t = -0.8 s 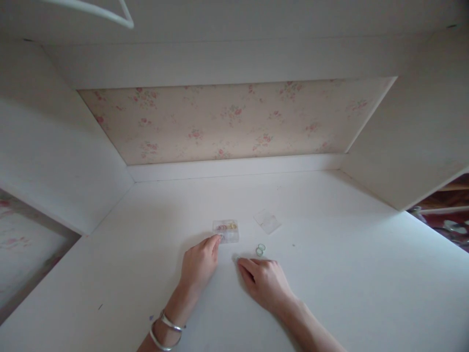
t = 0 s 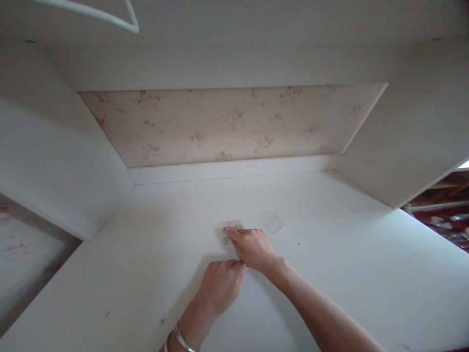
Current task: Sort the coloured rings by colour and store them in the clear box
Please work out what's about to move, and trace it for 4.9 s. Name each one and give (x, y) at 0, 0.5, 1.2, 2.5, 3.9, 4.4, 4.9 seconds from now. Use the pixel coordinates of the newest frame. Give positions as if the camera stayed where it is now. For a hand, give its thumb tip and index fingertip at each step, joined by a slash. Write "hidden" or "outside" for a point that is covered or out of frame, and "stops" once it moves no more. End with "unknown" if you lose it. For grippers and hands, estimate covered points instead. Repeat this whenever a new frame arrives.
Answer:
blue ring: hidden hidden (247, 266) (221, 238) hidden hidden hidden
left hand: (243, 268)/(243, 274) (243, 268)/(243, 273) (243, 262)/(247, 265) (219, 240)/(220, 236) (266, 261)/(267, 260) (264, 259)/(265, 261) (259, 253)/(260, 253)
right hand: (235, 238)/(231, 239) (261, 245)/(256, 242) (259, 254)/(252, 253) (251, 258)/(248, 261) (277, 229)/(273, 230) (274, 232)/(270, 234) (273, 234)/(269, 236)

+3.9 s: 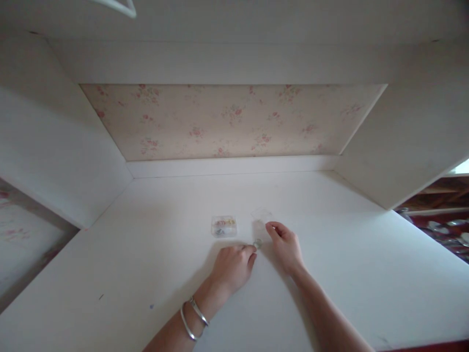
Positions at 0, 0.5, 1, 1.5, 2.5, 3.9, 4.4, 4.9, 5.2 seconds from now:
green ring: (258, 242) (258, 244) (251, 242) (234, 230) hidden hidden hidden hidden hidden
green ring: (256, 246) (256, 246) (256, 246) (256, 246) (256, 246) (252, 249) (247, 242) (233, 227) hidden
left hand: (255, 255)/(257, 254) (254, 252)/(255, 255) (248, 246)/(250, 246) (231, 233)/(233, 234) (241, 262)/(241, 269) (244, 256)/(249, 257) (239, 248)/(244, 247) (228, 232)/(231, 228) (214, 226)/(211, 219)
right hand: (268, 225)/(265, 226) (265, 227)/(262, 230) (264, 229)/(260, 231) (261, 243)/(257, 243) (253, 234)/(250, 237) (259, 225)/(256, 228) (258, 226)/(255, 229) (259, 225)/(256, 228) (270, 221)/(275, 214)

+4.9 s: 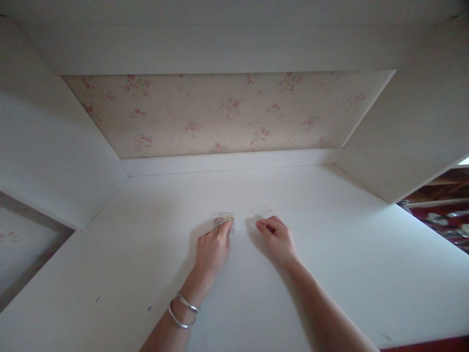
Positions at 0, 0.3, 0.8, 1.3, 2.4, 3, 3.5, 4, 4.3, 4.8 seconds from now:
clear plastic box: (223, 221) (223, 221) (223, 221) (231, 227) (229, 228) (233, 226) stops
clear plastic lid: (262, 212) (262, 212) (262, 212) (272, 217) (240, 226) (238, 227) (235, 226) (235, 226) (236, 228) (237, 223)
left hand: (227, 230)/(230, 226) (212, 225)/(209, 217) (222, 239)/(214, 215) (225, 240)/(225, 223) (234, 240)/(228, 215) (229, 236)/(231, 223) (228, 237)/(229, 224) (229, 238)/(230, 224) (230, 238)/(232, 224) (225, 231)/(231, 222)
right hand: (259, 223)/(256, 226) (271, 218)/(276, 211) (260, 224)/(274, 204) (284, 212)/(276, 209) (250, 229)/(248, 215) (242, 239)/(246, 219) (242, 238)/(244, 221) (243, 238)/(244, 218) (242, 239)/(244, 220) (241, 239)/(247, 216)

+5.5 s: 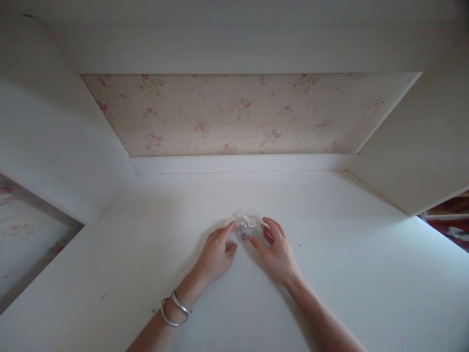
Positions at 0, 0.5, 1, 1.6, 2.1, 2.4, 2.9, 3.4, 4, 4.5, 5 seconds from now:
clear plastic box: (247, 227) (244, 228) (238, 234) (240, 241) (241, 245) stops
clear plastic lid: (248, 224) (246, 226) (240, 232) (243, 240) stops
left hand: (234, 243)/(236, 223) (238, 245)/(236, 224) (244, 250)/(233, 218) (239, 259)/(235, 222) (242, 265)/(237, 224) (242, 263)/(238, 226) stops
right hand: (254, 236)/(261, 219) (254, 241)/(258, 221) (252, 245)/(256, 225) (259, 252)/(258, 225) (257, 257)/(254, 228) (259, 256)/(254, 227) (257, 257)/(252, 229) (256, 257)/(252, 230) (255, 258)/(252, 230) (254, 261)/(250, 229) (254, 262)/(251, 230)

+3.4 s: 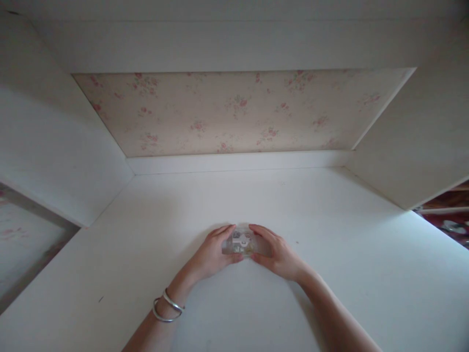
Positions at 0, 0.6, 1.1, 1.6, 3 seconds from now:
clear plastic box: (240, 242) (239, 244) (239, 244) (239, 244) (334, 215)
clear plastic lid: (241, 241) (241, 242) (241, 242) (241, 242) (334, 211)
right hand: (254, 256)/(250, 228) (254, 257)/(250, 228) (252, 259)/(248, 228) (252, 261)/(249, 228) (327, 218)/(350, 208)

